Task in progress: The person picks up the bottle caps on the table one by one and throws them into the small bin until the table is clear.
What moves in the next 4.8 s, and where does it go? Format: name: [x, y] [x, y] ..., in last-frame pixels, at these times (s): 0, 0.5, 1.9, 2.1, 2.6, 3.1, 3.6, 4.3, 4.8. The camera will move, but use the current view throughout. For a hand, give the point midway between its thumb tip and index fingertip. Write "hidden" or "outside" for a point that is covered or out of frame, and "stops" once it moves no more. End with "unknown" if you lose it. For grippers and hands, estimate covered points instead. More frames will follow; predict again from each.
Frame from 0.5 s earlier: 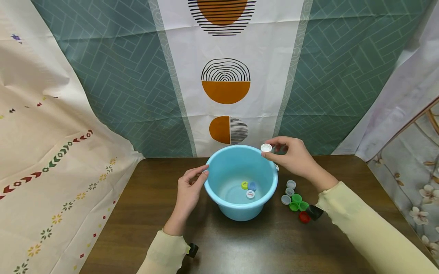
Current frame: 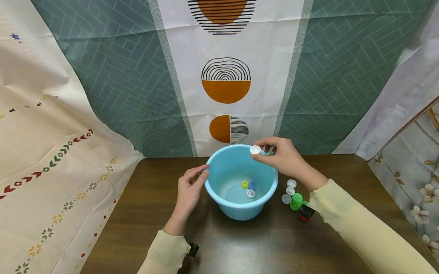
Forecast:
white bottle cap: [255, 150] [244, 153] [238, 181] stops
red bottle cap: [304, 218] [304, 218] [304, 218] [304, 218] [304, 218] [304, 218] [304, 218] [305, 215] [302, 205]
right hand: [251, 152] [239, 156] [234, 159] [237, 157] [257, 152] [285, 155] [298, 186] [307, 218] [302, 208]

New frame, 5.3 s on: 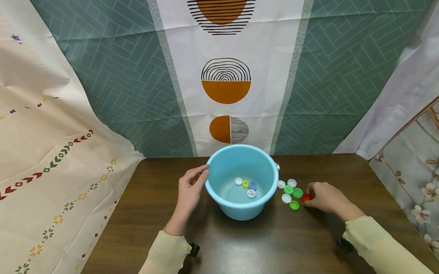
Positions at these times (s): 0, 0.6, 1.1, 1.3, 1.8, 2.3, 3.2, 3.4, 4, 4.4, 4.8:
red bottle cap: [307, 198] [309, 181] [304, 168] [301, 164] [294, 157] [281, 149] [247, 154] [243, 157] [237, 160] [234, 162] [250, 198]
right hand: [305, 201] [306, 184] [301, 170] [299, 166] [291, 159] [277, 151] [243, 156] [238, 159] [233, 162] stops

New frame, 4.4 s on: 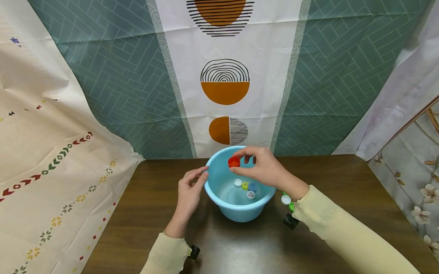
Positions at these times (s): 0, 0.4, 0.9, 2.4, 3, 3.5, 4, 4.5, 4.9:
red bottle cap: [234, 162] [249, 198] stops
right hand: [230, 165] [231, 164] [239, 159] [296, 180] [297, 193] [297, 198] [295, 198] [297, 197] [301, 192]

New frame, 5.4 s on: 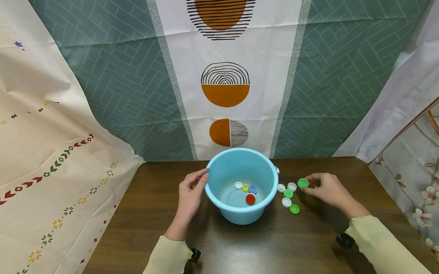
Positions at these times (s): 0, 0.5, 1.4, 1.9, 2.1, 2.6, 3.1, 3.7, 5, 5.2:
green bottle cap: [303, 183] [301, 176] [295, 168] [288, 163] [283, 159] [268, 156] [249, 160] [238, 162] [254, 196] [254, 196]
right hand: [302, 186] [300, 180] [294, 171] [287, 165] [283, 163] [268, 160] [251, 164] [239, 168] [235, 169] [239, 166]

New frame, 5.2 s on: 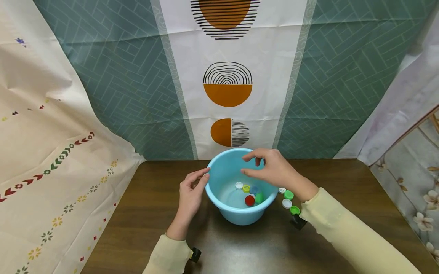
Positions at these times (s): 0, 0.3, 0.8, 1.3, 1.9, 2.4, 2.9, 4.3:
right hand: [241, 167] [252, 161] [277, 160] [296, 166] [299, 183] [295, 189] [291, 190] [297, 184]

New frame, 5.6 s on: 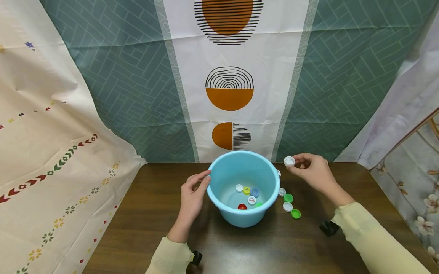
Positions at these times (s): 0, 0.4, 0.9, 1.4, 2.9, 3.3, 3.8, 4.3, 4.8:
white bottle cap: [289, 161] [281, 156] [266, 158] [250, 165] [232, 207] hidden hidden hidden hidden
right hand: [288, 164] [279, 160] [266, 161] [249, 169] [229, 180] [232, 179] [250, 172] [277, 170] [292, 180]

